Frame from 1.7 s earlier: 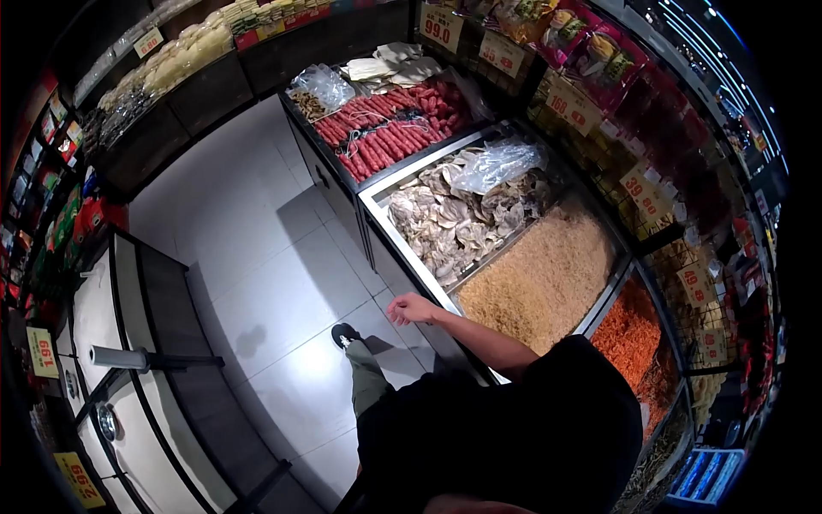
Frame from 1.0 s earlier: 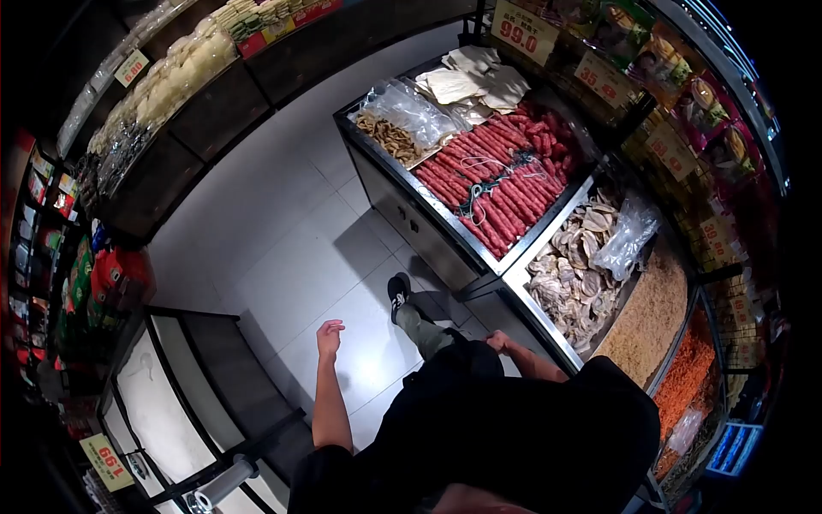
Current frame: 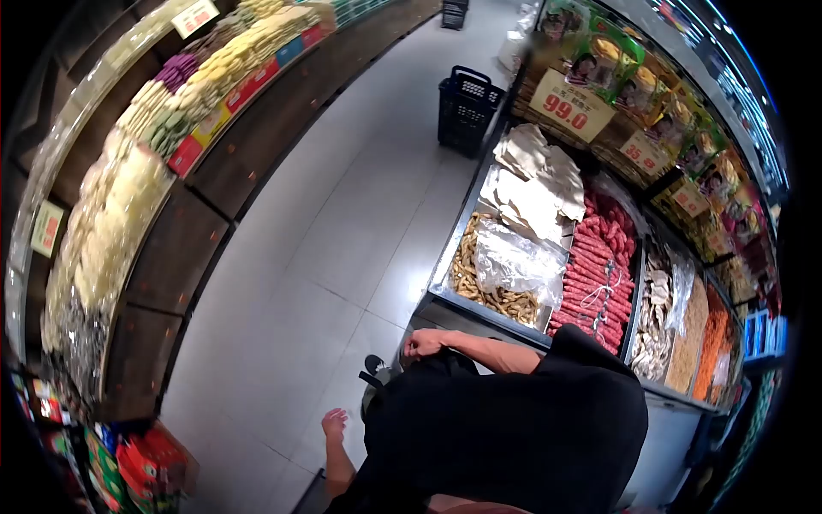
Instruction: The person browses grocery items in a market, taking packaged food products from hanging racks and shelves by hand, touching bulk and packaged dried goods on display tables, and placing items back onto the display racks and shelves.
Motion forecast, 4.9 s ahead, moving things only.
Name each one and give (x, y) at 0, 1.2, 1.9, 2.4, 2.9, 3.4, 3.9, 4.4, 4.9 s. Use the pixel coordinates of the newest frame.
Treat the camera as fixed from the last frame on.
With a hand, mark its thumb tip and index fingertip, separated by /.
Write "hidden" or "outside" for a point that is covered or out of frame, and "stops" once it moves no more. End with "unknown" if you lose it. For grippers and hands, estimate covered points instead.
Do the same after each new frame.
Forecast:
clear pouch of pickled greens: hidden (565, 38) (561, 34) (574, 40) (505, 74) (450, 84) (452, 87) (459, 87) (466, 87)
green and white pickled pepper packet: hidden hidden (573, 38) (573, 38) (573, 38) (573, 38) (569, 36) (575, 38) (568, 69)
left hand: (338, 418)/(341, 411) (338, 187)/(342, 189) (386, 132)/(391, 136) (436, 136)/(439, 140) (479, 87)/(493, 98) (447, 94)/(453, 98) (445, 98)/(452, 102) (452, 98)/(458, 101) (455, 96)/(462, 102)
right hand: (410, 354)/(409, 356) (522, 83)/(537, 82) (541, 48)/(555, 50) (554, 58)/(579, 69) (495, 85)/(510, 93) (536, 57)/(545, 61) (559, 44)/(558, 42) (560, 33)/(562, 32) (548, 60)/(559, 64)

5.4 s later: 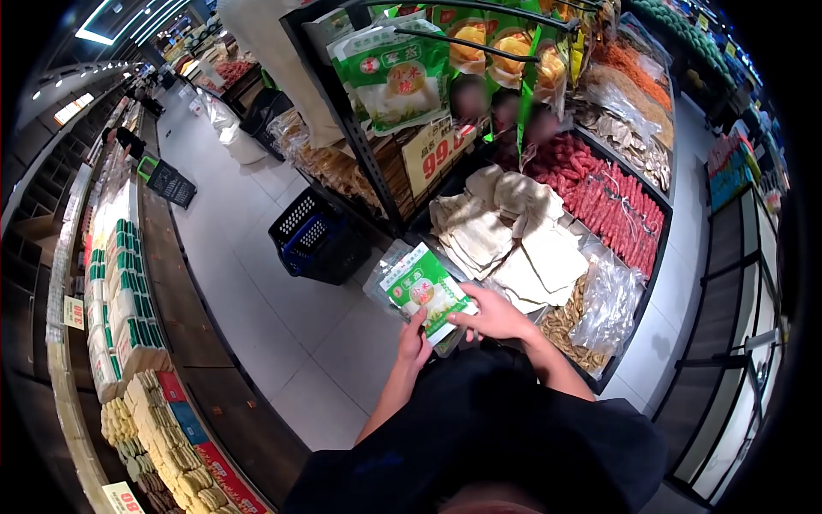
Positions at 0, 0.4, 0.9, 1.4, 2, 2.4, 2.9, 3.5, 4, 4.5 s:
clear pouch of pickled greens: (387, 276) (370, 287) (370, 296) (378, 280) (369, 289) (361, 299) (368, 281) (370, 270) stops
green and white pickled pepper packet: (426, 293) (405, 305) (405, 314) (406, 304) hidden hidden hidden hidden hidden hidden
green and white pickled pepper packet: (396, 75) (396, 75) (493, 119) (450, 275) (411, 310) (404, 317) (409, 306) (384, 287) (405, 297) (409, 298)
green and white pickled pepper packet: hidden hidden (386, 76) (386, 76) (386, 76) (404, 86) (579, 168) (424, 290) (473, 233) (554, 125)
left hand: (422, 311)/(427, 297) (401, 321)/(411, 308) (402, 329)/(410, 317) (410, 314)/(419, 300) (404, 328)/(409, 314) (397, 334)/(403, 321) (403, 322)/(409, 310) (402, 316)/(411, 297) (406, 318)/(406, 303) (407, 319)/(411, 305)
right hand: (453, 315)/(452, 297) (440, 150)/(426, 140) (544, 156)/(511, 114) (467, 297)/(462, 280) (442, 201)/(438, 183) (442, 119)/(424, 103) (627, 209)/(597, 164) (448, 302)/(450, 292) (511, 251)/(503, 237) (597, 168)/(574, 136)

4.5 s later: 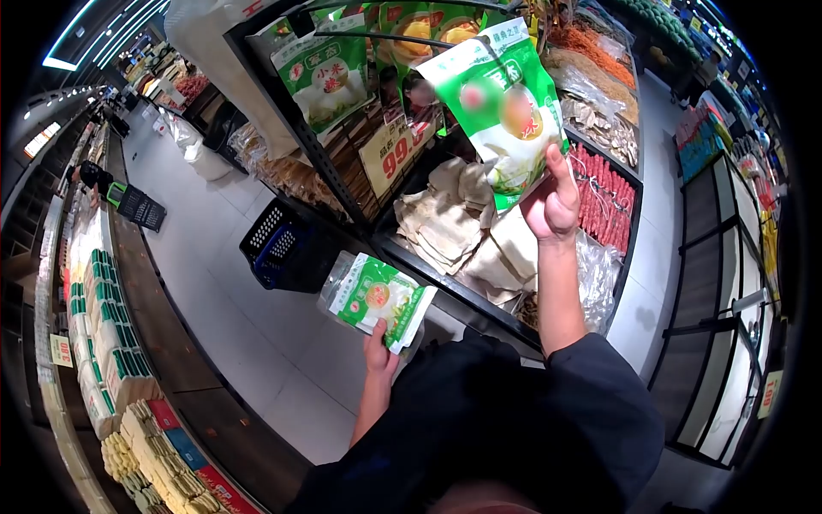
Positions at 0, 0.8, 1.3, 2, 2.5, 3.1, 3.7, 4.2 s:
clear pouch of pickled greens: (337, 280) (332, 291) (334, 293) (354, 276) (348, 281) (347, 284) (348, 286) (387, 310)
green and white pickled pepper packet: hidden hidden hidden (393, 305) (387, 309) (388, 310) (380, 309) (412, 287)
green and white pickled pepper packet: (381, 301) (375, 310) (379, 312) (425, 269) (514, 127) (400, 101) (364, 89) (364, 89)
green and white pickled pepper packet: (502, 113) (381, 104) (327, 85) stops
left hand: (381, 322)/(384, 307) (370, 329)/(378, 315) (382, 332)/(382, 317) (396, 321)/(394, 308) (385, 324)/(387, 311) (384, 325)/(387, 313) (392, 325)/(389, 310) (403, 320)/(400, 305)
right hand: (556, 152)/(531, 122) (439, 121)/(428, 106) (395, 248)/(384, 225) (452, 293)/(436, 267) (507, 215)/(534, 142) (395, 169)/(400, 111) (400, 341)/(387, 296) (438, 319)/(424, 279)

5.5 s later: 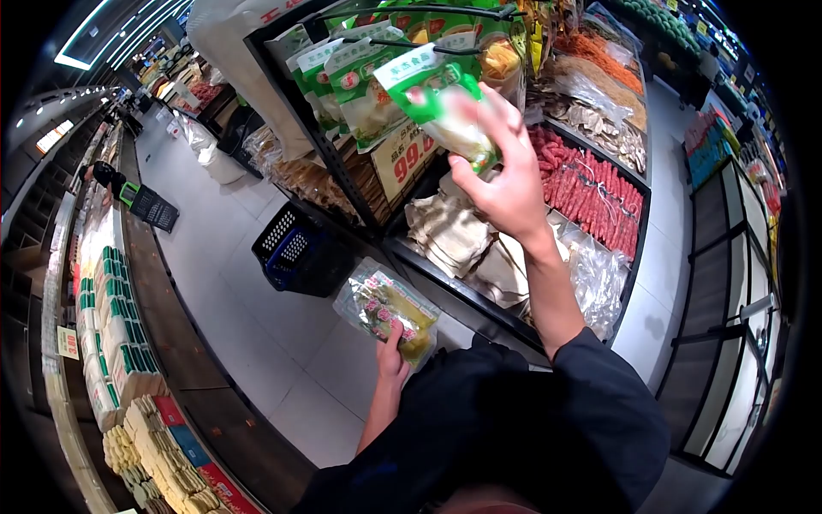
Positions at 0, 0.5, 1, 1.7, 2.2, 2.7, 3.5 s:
clear pouch of pickled greens: (387, 310) (383, 310) (413, 286) (492, 114) (483, 113) (410, 102) (430, 113)
green and white pickled pepper packet: (441, 107) (387, 87) stops
left hand: (396, 325)/(395, 311) (392, 329)/(393, 315) (421, 315)/(421, 296) (422, 322)/(430, 310) (421, 321)/(430, 309) (422, 321)/(430, 311) (423, 345)/(431, 338)
right hand: (460, 160)/(463, 102) (400, 270)/(390, 226) (433, 326)/(425, 265) (510, 200)/(521, 111) (506, 191)/(510, 107) (422, 170)/(428, 91) (473, 375)/(474, 376)

